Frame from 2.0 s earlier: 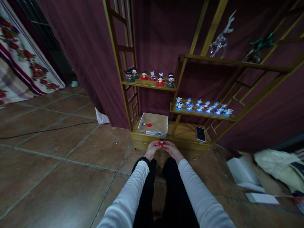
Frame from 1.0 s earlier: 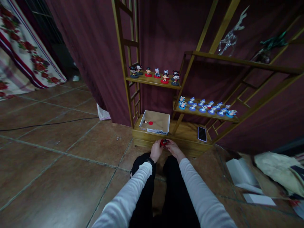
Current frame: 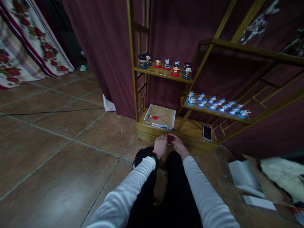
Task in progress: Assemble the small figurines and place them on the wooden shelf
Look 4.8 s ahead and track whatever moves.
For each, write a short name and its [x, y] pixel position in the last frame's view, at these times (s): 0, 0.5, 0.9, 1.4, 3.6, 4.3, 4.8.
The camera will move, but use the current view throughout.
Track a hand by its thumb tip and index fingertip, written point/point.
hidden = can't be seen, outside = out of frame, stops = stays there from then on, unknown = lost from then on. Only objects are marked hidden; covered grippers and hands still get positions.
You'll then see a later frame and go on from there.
black-haired figurine on red base: [170, 138] [171, 138] [167, 139] [165, 137] hidden hidden [165, 67]
right hand: [170, 142]/[170, 135] [171, 143]/[170, 135] [169, 142]/[169, 135] [169, 140]/[167, 136] [175, 137]/[173, 135] stops

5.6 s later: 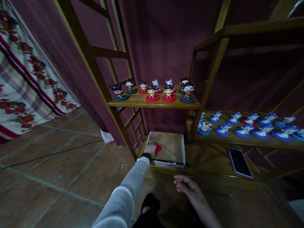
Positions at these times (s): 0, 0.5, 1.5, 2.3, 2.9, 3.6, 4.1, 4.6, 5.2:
small black-haired figurine: [164, 157] [169, 156] [179, 157] [188, 187] [185, 202] [185, 196] [183, 198] [181, 199] [179, 206]
round red base: [159, 148] [159, 148] [160, 147] [173, 189] [178, 197] [179, 198] [180, 201] [179, 201] [178, 207]
left hand: [157, 149]/[158, 147] [170, 159]/[169, 154] [163, 150]/[163, 147] [169, 190]/[171, 189] [174, 198]/[179, 201] [177, 198]/[180, 200] [177, 200]/[179, 201] [179, 201]/[179, 202] [179, 203]/[180, 203]
right hand: [179, 183]/[176, 178] [174, 158]/[171, 158] [180, 156]/[178, 154] [189, 190]/[189, 180] [184, 203]/[185, 188] [185, 197]/[184, 184] [183, 199]/[181, 186] [182, 202]/[178, 189] [180, 212]/[178, 201]

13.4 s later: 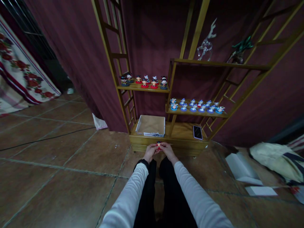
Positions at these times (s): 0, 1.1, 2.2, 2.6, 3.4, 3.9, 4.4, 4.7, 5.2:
round red base: [159, 149] [159, 149] [158, 150] [158, 150] [159, 142] [159, 144] [160, 148] stops

